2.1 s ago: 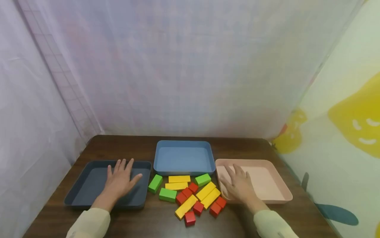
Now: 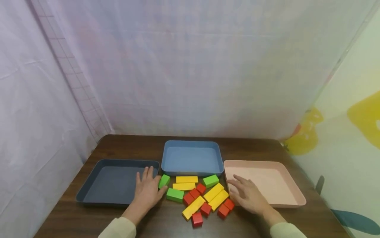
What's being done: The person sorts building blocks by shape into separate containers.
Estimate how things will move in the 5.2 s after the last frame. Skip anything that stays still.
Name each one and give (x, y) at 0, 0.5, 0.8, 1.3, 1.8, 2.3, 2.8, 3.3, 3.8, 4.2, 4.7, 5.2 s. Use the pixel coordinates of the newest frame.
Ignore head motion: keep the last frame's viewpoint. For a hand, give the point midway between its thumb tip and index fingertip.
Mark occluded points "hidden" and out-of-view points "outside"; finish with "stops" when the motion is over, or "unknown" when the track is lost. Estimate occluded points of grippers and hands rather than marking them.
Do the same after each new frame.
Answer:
green rectangular block: (164, 181) (165, 181) (166, 182) (160, 171) (136, 168) (113, 171) (108, 174) (108, 174) (107, 177) stops
left hand: (170, 179) (170, 180) (170, 181) (166, 171) (142, 168) (119, 171) (114, 175) (113, 174) (111, 167) (119, 163) (148, 163) (171, 175)

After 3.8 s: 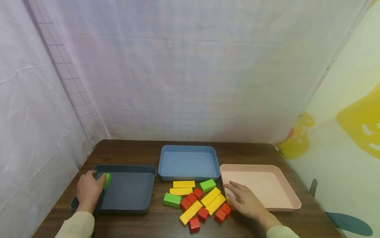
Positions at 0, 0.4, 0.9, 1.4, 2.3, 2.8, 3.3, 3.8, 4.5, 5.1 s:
green rectangular block: (172, 200) (172, 200) (172, 200) (172, 200) (174, 200) (172, 202) (172, 204) (172, 201) (157, 183) (134, 177)
left hand: (107, 172) (115, 168) (145, 168) (168, 179) (184, 194) (179, 200) (178, 204) (177, 201) (164, 182) (140, 176)

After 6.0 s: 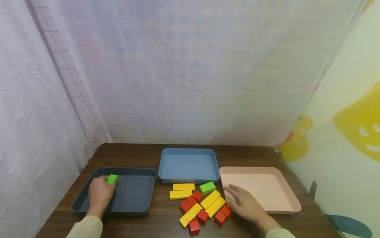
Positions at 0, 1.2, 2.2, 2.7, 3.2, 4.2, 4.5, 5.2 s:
green rectangular block: (207, 188) (207, 188) (207, 188) (207, 188) (207, 188) (209, 186) (205, 184) (170, 172)
left hand: (118, 179) (119, 177) (181, 175) (203, 184) (209, 185) (211, 184) (208, 184) (175, 171)

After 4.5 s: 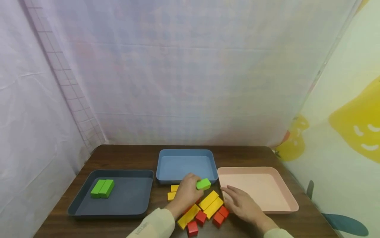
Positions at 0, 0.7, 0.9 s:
green rectangular block: (203, 184) (168, 173) hidden
left hand: (206, 185) (173, 172) unknown

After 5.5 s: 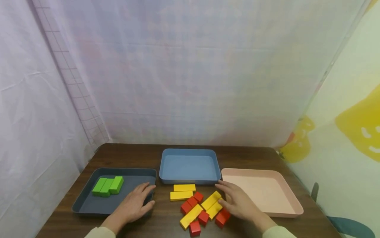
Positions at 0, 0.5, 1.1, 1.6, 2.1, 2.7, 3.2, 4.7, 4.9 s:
red cube: (198, 197) (198, 197) (198, 197) (198, 198) (200, 196) (231, 181) (236, 186) stops
right hand: (221, 190) (210, 190) (202, 194) (202, 194) (206, 193) (235, 178) (241, 184) (232, 184) (228, 187)

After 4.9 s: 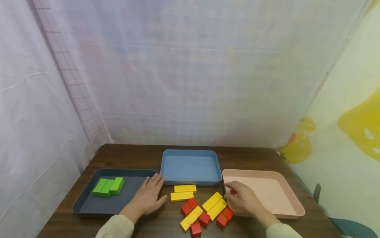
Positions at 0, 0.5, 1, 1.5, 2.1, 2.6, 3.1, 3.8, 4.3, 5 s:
red cube: (195, 229) (195, 229) (195, 229) (195, 229) (196, 230) (196, 228) (200, 217) (220, 194) (237, 185) (254, 182)
right hand: (229, 188) (213, 200) (204, 214) (200, 220) (199, 226) (199, 224) (203, 213) (225, 192) (241, 182) (255, 181)

